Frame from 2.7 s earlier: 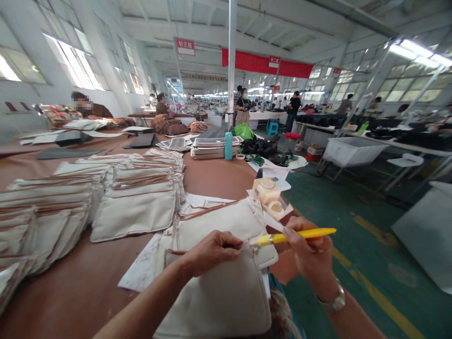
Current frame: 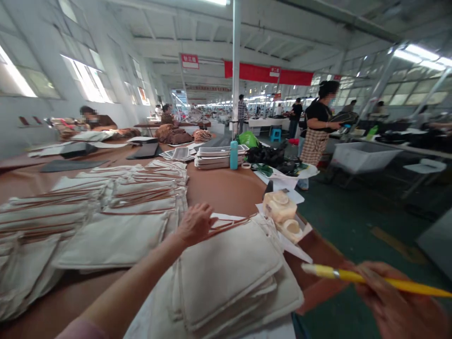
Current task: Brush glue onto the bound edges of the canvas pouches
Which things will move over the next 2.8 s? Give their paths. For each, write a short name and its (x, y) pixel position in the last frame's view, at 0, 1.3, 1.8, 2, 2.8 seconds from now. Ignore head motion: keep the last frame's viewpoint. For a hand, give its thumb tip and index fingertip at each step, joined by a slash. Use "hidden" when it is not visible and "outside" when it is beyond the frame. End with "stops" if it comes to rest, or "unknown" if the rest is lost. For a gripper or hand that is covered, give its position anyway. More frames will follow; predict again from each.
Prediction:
yellow glue brush: hidden (344, 237) (366, 290) (395, 333) outside
canvas pouch with brown trim: (227, 268) (245, 299) outside outside (253, 320)
left hand: (212, 216)/(211, 213) (267, 247)/(265, 253) (281, 284)/(280, 290) (284, 293)/(283, 299) outside

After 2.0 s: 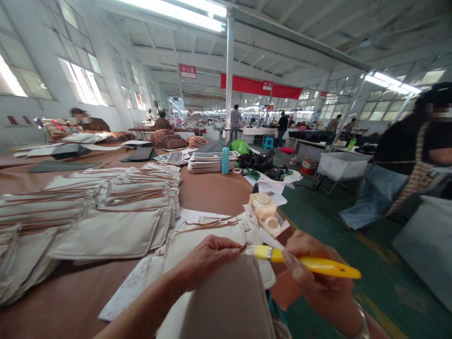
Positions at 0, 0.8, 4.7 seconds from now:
yellow glue brush: (300, 261) (332, 262) (298, 222)
canvas pouch with brown trim: (219, 301) (221, 266) (117, 232)
left hand: (244, 252)/(248, 263) (244, 283)/(237, 291) (218, 237)/(216, 244)
right hand: (288, 251)/(289, 259) (319, 253)/(319, 265) (290, 215)/(293, 223)

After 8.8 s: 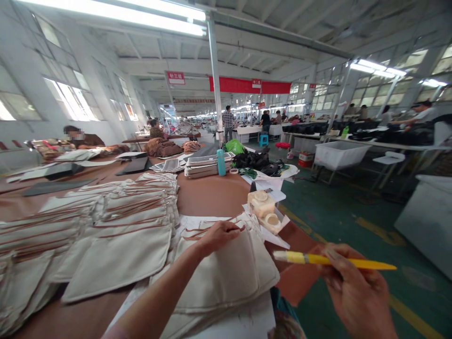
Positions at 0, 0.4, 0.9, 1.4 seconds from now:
yellow glue brush: (333, 261) (288, 252) (304, 246) (321, 273)
canvas pouch with brown trim: (218, 271) (215, 323) (218, 324) (202, 265)
left hand: (240, 233)/(239, 240) (250, 263)/(253, 268) (248, 270)/(251, 276) (243, 302)/(242, 299)
right hand: (328, 250)/(328, 258) (287, 243)/(289, 255) (295, 238)/(297, 252) (305, 264)/(310, 279)

